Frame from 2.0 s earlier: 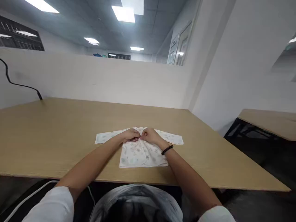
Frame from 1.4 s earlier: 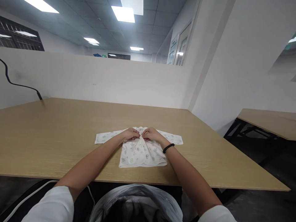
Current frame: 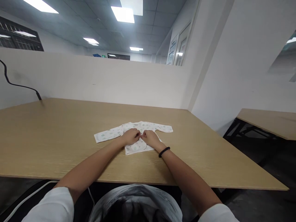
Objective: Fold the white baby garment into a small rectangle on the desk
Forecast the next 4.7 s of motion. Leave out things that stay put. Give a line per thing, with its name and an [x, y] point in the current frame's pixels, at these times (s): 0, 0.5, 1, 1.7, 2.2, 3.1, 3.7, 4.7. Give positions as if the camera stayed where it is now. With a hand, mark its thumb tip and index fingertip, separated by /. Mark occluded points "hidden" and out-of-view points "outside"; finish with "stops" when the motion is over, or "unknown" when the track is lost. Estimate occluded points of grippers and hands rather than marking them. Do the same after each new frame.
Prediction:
right hand: [142, 137]/[143, 138] [143, 137]/[145, 137] [144, 136]/[146, 137] [146, 135]/[146, 131] [142, 135]/[142, 132] [145, 135]/[144, 132] [144, 135]/[143, 133] [145, 137]/[143, 138]

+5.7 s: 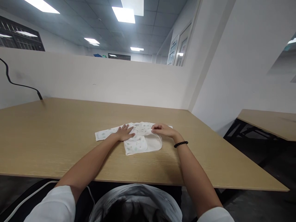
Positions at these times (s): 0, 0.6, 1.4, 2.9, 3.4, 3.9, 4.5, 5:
white patterned baby shirt: [142, 138] [143, 140] [145, 143] stops
left hand: [135, 135]/[133, 128] [139, 142]/[139, 129] [150, 167]/[145, 149] [165, 163]/[167, 159] [169, 174]/[169, 164] [144, 164]/[144, 152] [129, 131]/[125, 126] [135, 129]/[136, 121]
right hand: [152, 134]/[152, 136] [146, 135]/[145, 130] [141, 137]/[138, 132] [151, 128]/[150, 124] [154, 130]/[153, 127] [139, 137]/[138, 131] [158, 131]/[158, 128] [151, 137]/[154, 137]

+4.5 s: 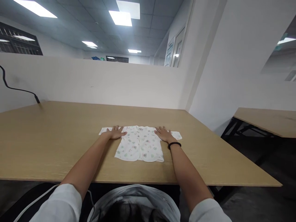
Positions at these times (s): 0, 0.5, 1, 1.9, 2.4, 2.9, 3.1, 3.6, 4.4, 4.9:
white patterned baby shirt: [139, 143] [139, 143] [139, 141] [140, 142] [140, 142] [139, 141] [138, 141] [133, 127] [143, 116] [145, 140]
left hand: [126, 133]/[122, 127] [132, 130]/[133, 123] [138, 139]/[138, 131] [134, 130]/[132, 123] [112, 128]/[110, 129] [116, 121]/[115, 123] [120, 116]/[120, 113] [130, 138]/[133, 121] [98, 118]/[103, 113] [117, 129]/[116, 127]
right hand: [155, 132]/[156, 128] [148, 138]/[152, 138] [146, 151]/[146, 151] [152, 124]/[151, 125] [158, 130]/[162, 126] [146, 125]/[148, 117] [119, 125]/[127, 113] [136, 92]/[132, 90] [198, 91]/[190, 84] [174, 124]/[170, 122]

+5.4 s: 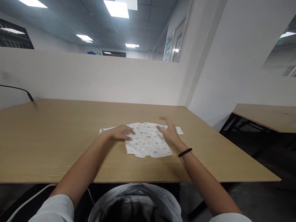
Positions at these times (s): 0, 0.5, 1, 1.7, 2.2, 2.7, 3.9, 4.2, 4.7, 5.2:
white patterned baby shirt: [147, 139] [146, 139] [142, 141] [142, 141] [142, 141] [142, 141] stops
left hand: [132, 139]/[134, 135] [133, 138]/[136, 137] [135, 136]/[137, 131] [137, 136]/[136, 129] [121, 132]/[119, 126] [101, 131]/[97, 131] [103, 123]/[100, 124] [105, 122]/[102, 124] [108, 118]/[105, 120] [133, 118]/[132, 120]
right hand: [159, 129]/[161, 122] [141, 139]/[140, 145] [125, 178]/[120, 159] [144, 135]/[147, 129] [152, 128]/[153, 125] [173, 132]/[178, 131] [162, 117]/[162, 116] [141, 123]/[141, 122] [151, 127]/[150, 127] [133, 124]/[134, 121]

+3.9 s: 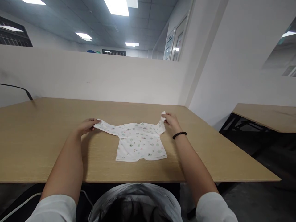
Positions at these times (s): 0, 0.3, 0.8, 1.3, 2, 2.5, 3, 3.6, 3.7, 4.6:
white patterned baby shirt: [141, 141] [139, 141] [140, 141] [139, 142] [139, 142] [140, 142] [140, 142] [141, 141] [141, 141] [141, 131]
left hand: [103, 122]/[99, 123] [105, 122]/[101, 123] [107, 118]/[105, 119] [133, 118]/[132, 120] [132, 131]/[133, 125] [132, 130]/[130, 124] [131, 129]/[129, 124] [124, 129]/[122, 129] [124, 129]/[124, 127] [127, 120]/[128, 117]
right hand: [162, 116]/[162, 116] [141, 123]/[141, 122] [151, 126]/[150, 127] [133, 124]/[134, 120] [145, 126]/[146, 120] [140, 129]/[142, 123] [147, 127]/[152, 123] [156, 129]/[156, 130] [156, 127]/[155, 127] [154, 119]/[151, 117]

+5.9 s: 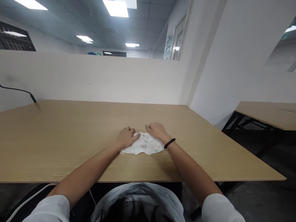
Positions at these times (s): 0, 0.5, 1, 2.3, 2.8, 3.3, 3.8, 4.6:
white patterned baby shirt: [142, 144] [149, 142] [148, 141] [142, 138] [140, 134] stops
left hand: [139, 135]/[135, 133] [135, 146]/[125, 150] [136, 134]/[132, 137] [126, 131]/[123, 131] [123, 131]/[115, 136] [126, 141]/[119, 141] [125, 138]/[119, 135] [123, 139]/[119, 135]
right hand: [144, 128]/[148, 132] [143, 124]/[140, 119] [152, 150]/[158, 153] [159, 129]/[162, 132] [158, 133]/[162, 135] [157, 137]/[159, 135] [156, 139]/[161, 140] [159, 141]/[159, 135]

